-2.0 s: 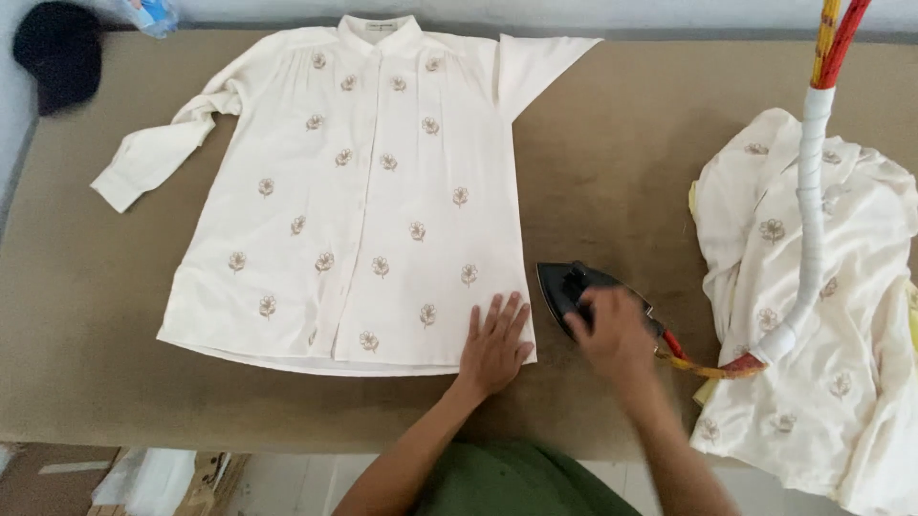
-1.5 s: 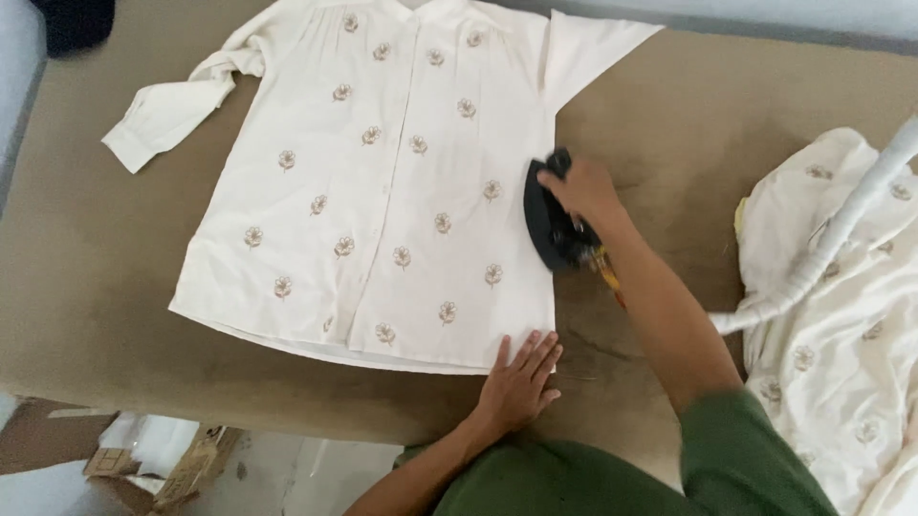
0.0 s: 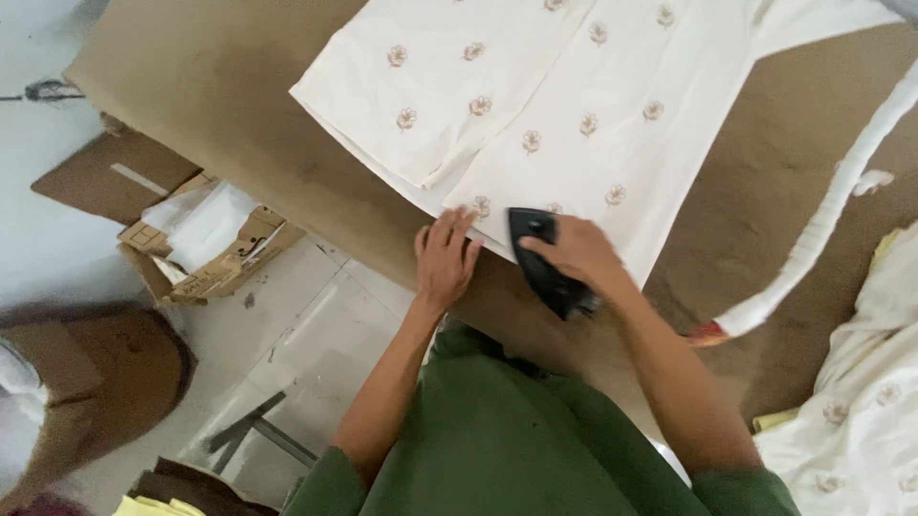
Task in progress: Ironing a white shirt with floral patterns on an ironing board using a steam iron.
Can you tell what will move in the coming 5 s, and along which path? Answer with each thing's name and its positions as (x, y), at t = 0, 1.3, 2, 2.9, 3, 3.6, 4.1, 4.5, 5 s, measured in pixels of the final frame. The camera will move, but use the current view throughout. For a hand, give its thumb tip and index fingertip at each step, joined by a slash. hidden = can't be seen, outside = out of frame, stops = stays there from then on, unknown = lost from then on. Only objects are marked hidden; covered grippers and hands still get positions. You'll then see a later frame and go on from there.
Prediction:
black steam iron: (548, 265) (690, 254) (538, 73) (551, 111) (581, 91) (506, 211) (639, 165) (411, 150) (324, 105)
white floral shirt: (545, 107) (530, 67) stops
left hand: (476, 240)/(468, 217) (440, 215)/(442, 212) (445, 209)/(452, 212) (526, 228)/(537, 210) (530, 237)/(547, 206) (487, 229)/(492, 229) (403, 151)/(400, 142) (330, 111)/(309, 106) (295, 71)/(295, 70)
right hand: (519, 241)/(548, 230) (517, 248)/(529, 227) (559, 43)/(573, 79) (547, 69)/(567, 98) (574, 42)/(599, 80) (477, 192)/(498, 217) (638, 136)/(646, 171) (374, 137)/(419, 145) (285, 99)/(341, 115)

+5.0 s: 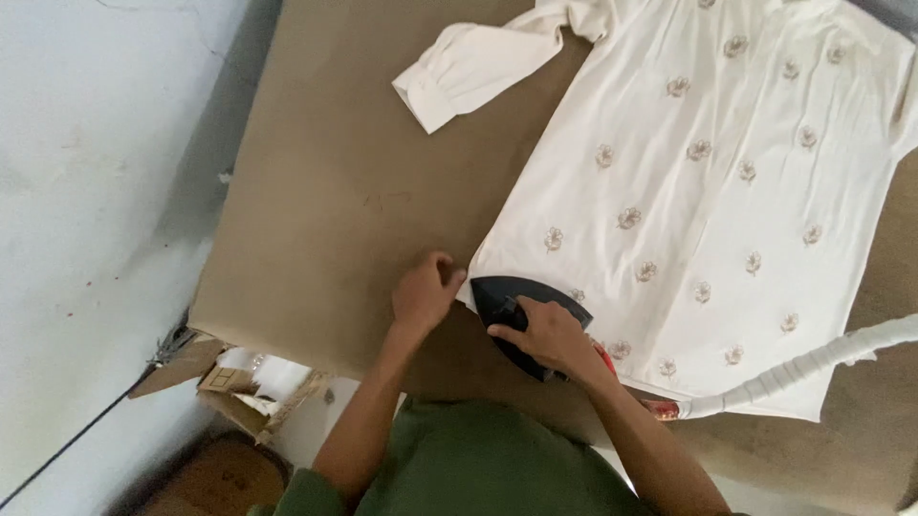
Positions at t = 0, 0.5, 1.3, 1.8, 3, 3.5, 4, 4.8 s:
black steam iron: (525, 321) (538, 317) (488, 319) (583, 164) (624, 340) (652, 186) (548, 329) (745, 299)
left hand: (463, 275)/(449, 264) (504, 276)/(489, 264) (579, 5)/outside (501, 244)/(489, 227) (517, 195)/(498, 186) (511, 223)/(497, 220) (462, 286)/(453, 288) (666, 398)/(677, 364)
right hand: (490, 330)/(521, 307) (528, 308)/(549, 298) (444, 330)/(474, 334) (571, 123)/(588, 143) (620, 309)/(624, 333) (673, 140)/(677, 160) (513, 310)/(531, 299) (749, 258)/(769, 289)

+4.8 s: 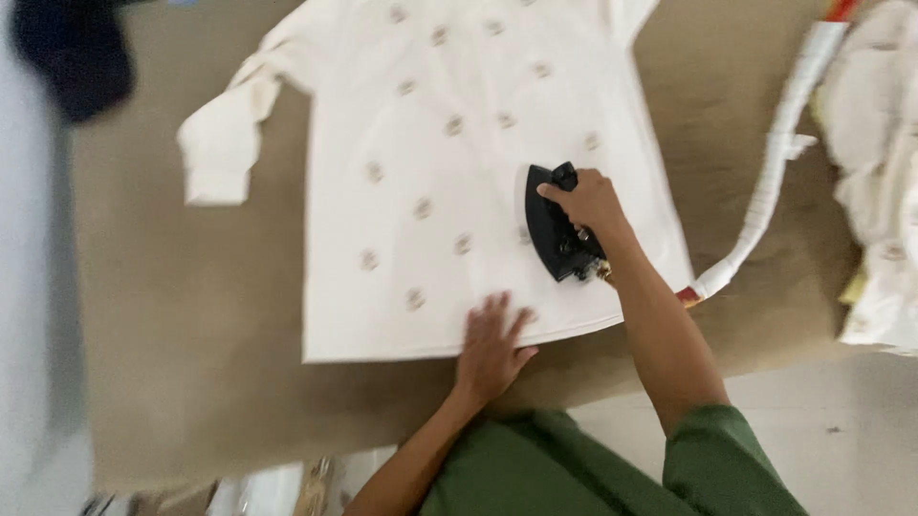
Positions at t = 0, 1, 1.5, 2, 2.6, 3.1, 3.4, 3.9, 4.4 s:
black steam iron: (562, 225) (729, 157) (773, 140) stops
white floral shirt: (473, 165) (475, 167) (485, 233) (445, 372) outside outside outside outside outside
left hand: (536, 345)/(530, 310) (317, 306)/(283, 310) (288, 424)/(296, 437) (335, 396)/(322, 411) (555, 515)/(559, 507) outside outside outside outside
right hand: (539, 191)/(572, 208) (712, 174)/(754, 155) (665, 344)/(671, 345) (562, 336)/(570, 327) outside outside outside outside outside

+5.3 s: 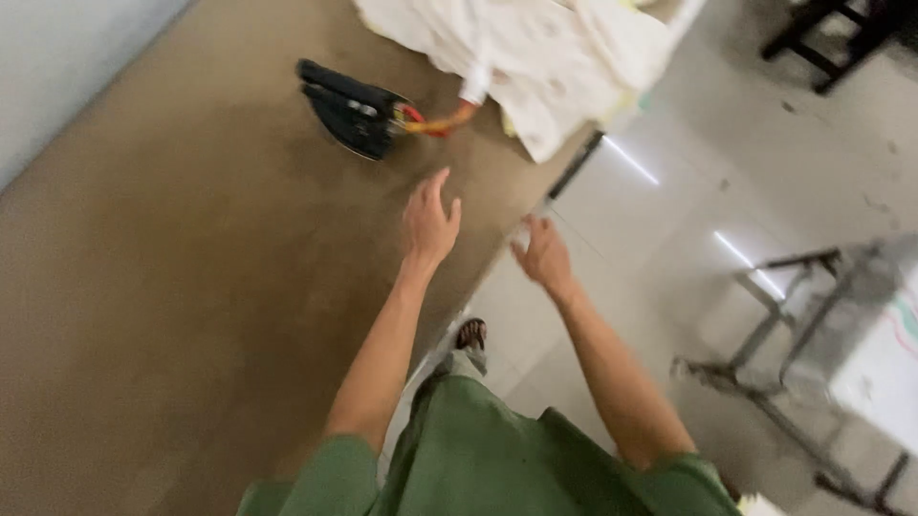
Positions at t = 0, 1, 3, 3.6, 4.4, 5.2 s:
white floral shirt: (538, 57) (420, 213) outside outside outside outside
left hand: (452, 214)/(441, 186) (385, 246)/(366, 234) outside outside outside (229, 426)/(191, 431)
right hand: (513, 255)/(523, 231) (436, 378)/(438, 366) (438, 313)/(428, 310) (388, 243)/(409, 246) (364, 228)/(369, 227) (364, 224)/(381, 221)

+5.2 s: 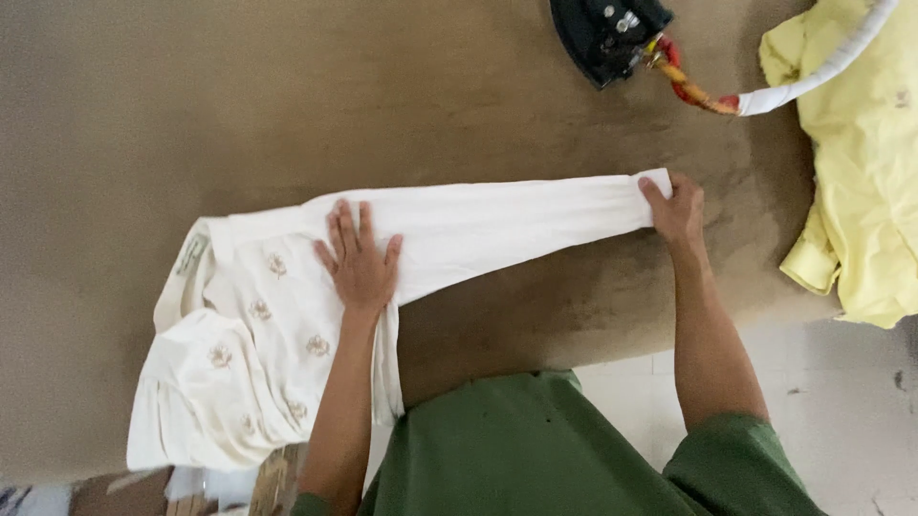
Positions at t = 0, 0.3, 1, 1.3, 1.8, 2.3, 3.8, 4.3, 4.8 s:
black steam iron: (605, 36) (605, 36) (605, 36) (605, 36) (626, 26) (657, 207) (434, 252) (296, 228) (365, 232)
white floral shirt: (308, 308) (309, 312) (326, 310) (311, 313) (311, 313) (311, 313) (344, 319) (294, 330) (284, 333)
left hand: (393, 240)/(361, 212) (394, 238)/(361, 209) (617, 217)/(613, 180) (619, 211)/(608, 174) (613, 212)/(608, 169) (606, 214)/(599, 172) (261, 227)/(256, 237) (209, 231)/(212, 234) (284, 207)/(259, 174)
right hand: (640, 179)/(651, 188) (643, 175)/(654, 183) (659, 165)/(672, 183) (677, 100)/(687, 105) (635, 1)/(660, 39) (651, 178)/(683, 191) (386, 252)/(430, 245) (237, 261)/(275, 229) (305, 245)/(348, 223)

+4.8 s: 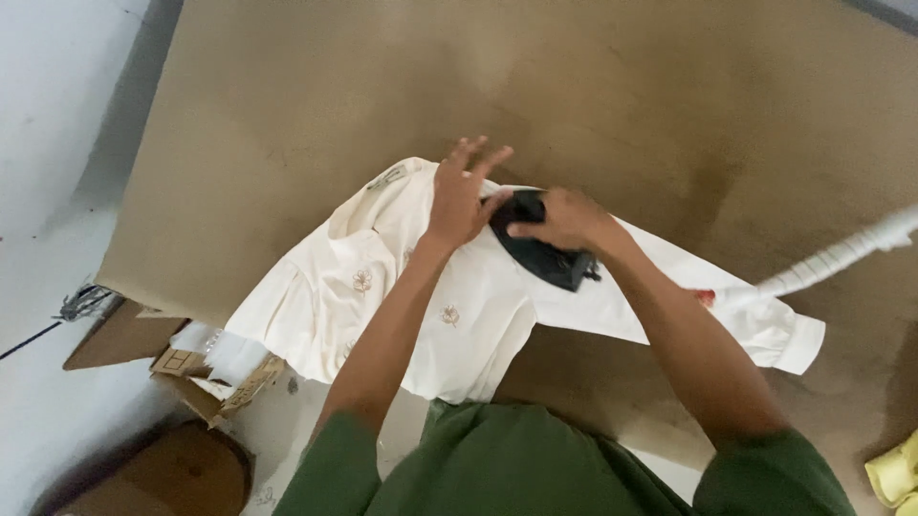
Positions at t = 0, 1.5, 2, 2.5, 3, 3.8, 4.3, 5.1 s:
black steam iron: (542, 241) (800, 179) (782, 164) stops
white floral shirt: (438, 294) (629, 319) (590, 320) (690, 422) outside (748, 371) (747, 373) (732, 372)
left hand: (505, 186)/(504, 147) (688, 356)/(659, 294) (540, 337)/(535, 329) (571, 477)/(576, 438) (486, 417)/(484, 393) (335, 279)/(327, 313) (352, 282)/(329, 295) (343, 285)/(332, 302)
right hand: (506, 232)/(545, 230) (790, 174)/(850, 158) (664, 300)/(663, 299) outside/(872, 471) unknown

